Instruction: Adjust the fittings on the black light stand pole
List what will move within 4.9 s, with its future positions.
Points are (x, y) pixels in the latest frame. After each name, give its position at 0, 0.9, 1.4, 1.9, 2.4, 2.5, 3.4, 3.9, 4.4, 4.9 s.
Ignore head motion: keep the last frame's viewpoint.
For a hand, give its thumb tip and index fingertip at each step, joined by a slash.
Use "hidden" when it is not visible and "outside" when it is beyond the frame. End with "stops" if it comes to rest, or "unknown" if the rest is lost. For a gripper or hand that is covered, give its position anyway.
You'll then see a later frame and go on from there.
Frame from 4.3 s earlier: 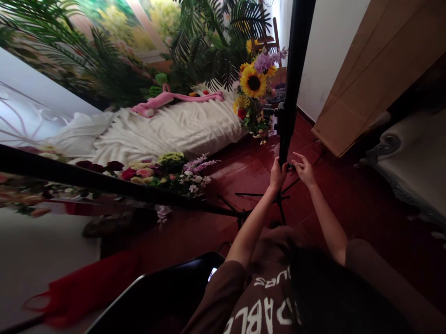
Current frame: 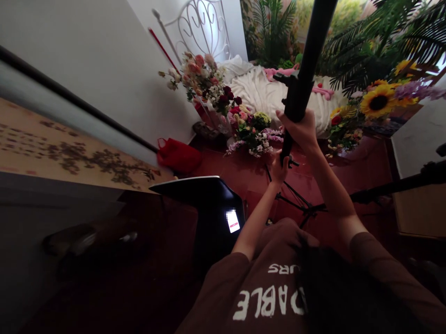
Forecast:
black light stand: (413, 182) (413, 182) (413, 182) (413, 182) (413, 182) (413, 182) (413, 182) (442, 171) stops
black light stand: (293, 113) (293, 120) (293, 120) (292, 120) (292, 120) (292, 120) (289, 130) stops
right hand: (278, 113)/(278, 117) (296, 165)/(299, 158) (295, 162)/(300, 166) (298, 165)/(296, 167) (293, 164)/(294, 168) (294, 164)/(295, 170) (338, 192)/(333, 196) (365, 204)/(362, 207) (385, 205)/(368, 206) (381, 202)/(372, 204)

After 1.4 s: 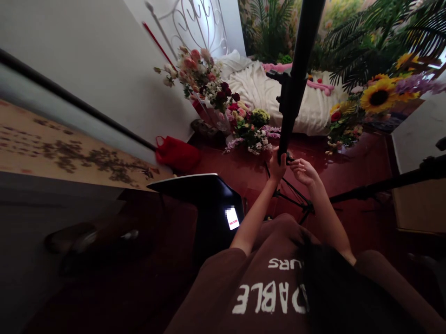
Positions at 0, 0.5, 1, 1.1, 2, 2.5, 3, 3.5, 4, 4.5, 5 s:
black light stand: (411, 177) (411, 177) (411, 177) (411, 177) (411, 177) (431, 166) (424, 167) (425, 165) (423, 165) (440, 167) (435, 167)
black light stand: (289, 115) (289, 115) (288, 115) (289, 115) (286, 124) stops
right hand: (293, 158)/(298, 162) (295, 161)/(294, 163) (291, 161)/(292, 165) (291, 160)/(292, 166) (336, 189)/(332, 193) (363, 201)/(360, 203) (384, 201)/(367, 203) (379, 198)/(370, 200) (378, 198)/(375, 200) (432, 171)/outside (432, 166)/outside

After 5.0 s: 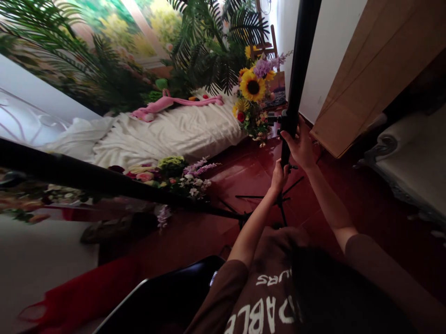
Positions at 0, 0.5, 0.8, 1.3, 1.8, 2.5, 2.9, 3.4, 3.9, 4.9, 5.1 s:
black light stand: (289, 128) (288, 137) (288, 141) (288, 141) (287, 142) (291, 143) stops
black light stand: (132, 188) (132, 188) (132, 188) (132, 188) (132, 188) (132, 188) (124, 182) (125, 178) (122, 180) (93, 199) (113, 202)
left hand: (287, 164)/(284, 160) (287, 165)/(283, 159) (286, 165)/(284, 161) (287, 164)/(284, 162) (288, 165)/(283, 160) (204, 220)/(206, 219) (186, 205)/(187, 196) (187, 200)/(189, 194) stops
right hand: (282, 132)/(288, 111) (278, 157)/(283, 142) (285, 162)/(287, 150) (294, 170)/(292, 165) (293, 162)/(294, 160) (264, 180)/(266, 186) (212, 190)/(218, 194) (200, 193)/(204, 195) (202, 201)/(205, 187) (107, 203)/(88, 156) (142, 207)/(127, 170)

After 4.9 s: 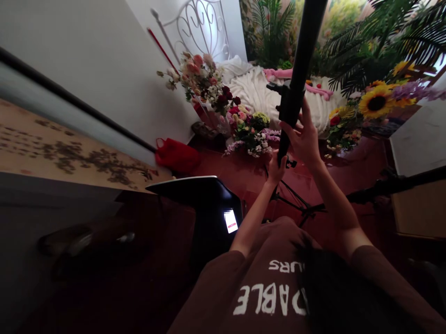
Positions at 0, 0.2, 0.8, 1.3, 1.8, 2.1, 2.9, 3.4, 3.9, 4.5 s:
black light stand: (399, 186) (399, 186) (399, 186) (399, 186) (399, 186) (399, 186) (399, 186) (399, 186) (401, 175) (399, 178)
black light stand: (288, 119) (287, 128) (288, 135) (289, 135) (289, 135) (289, 136) (332, 131) stops
left hand: (285, 156)/(283, 152) (285, 157)/(282, 151) (282, 156)/(282, 153) (283, 157)/(280, 152) (283, 157)/(280, 151) (283, 158)/(281, 152) (296, 190)/(288, 180) (357, 194)/(359, 184) (366, 193)/(363, 190) (367, 194)/(364, 192)
right hand: (280, 125)/(297, 93) (278, 141)/(291, 113) (277, 153)/(284, 134) (291, 172)/(293, 159) (292, 170)/(293, 160) (291, 165)/(293, 163) (326, 189)/(323, 189) (362, 202)/(356, 205) unknown

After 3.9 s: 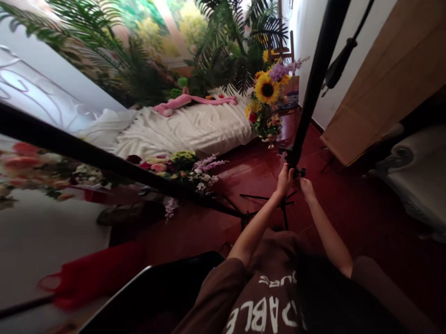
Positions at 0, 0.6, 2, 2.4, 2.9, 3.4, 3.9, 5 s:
black light stand: (298, 141) (298, 145) (298, 146) (297, 147) (297, 148) (299, 136) (300, 131) (300, 131)

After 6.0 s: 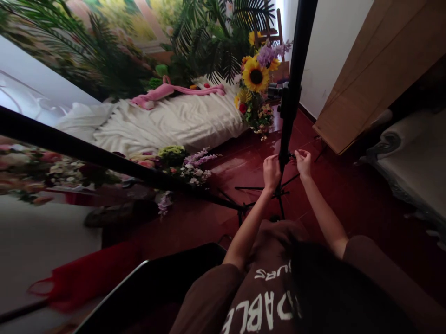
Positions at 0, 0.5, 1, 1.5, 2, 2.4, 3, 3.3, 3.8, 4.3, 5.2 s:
black light stand: (136, 171) (136, 171) (130, 171) (131, 174) (141, 172) (142, 174) (108, 172) (80, 162) (95, 165) (118, 162) (117, 165)
left hand: (278, 161)/(277, 156) (185, 202)/(167, 205) (188, 191)/(182, 184) (184, 191)/(184, 182) stops
right hand: (296, 152)/(300, 153) (248, 178)/(256, 179) (199, 189)/(203, 187) (200, 179)/(201, 190) (197, 188)/(198, 190) (182, 186)/(173, 176) (124, 184)/(118, 156) (84, 171)/(69, 134) (183, 190)/(185, 183) unknown

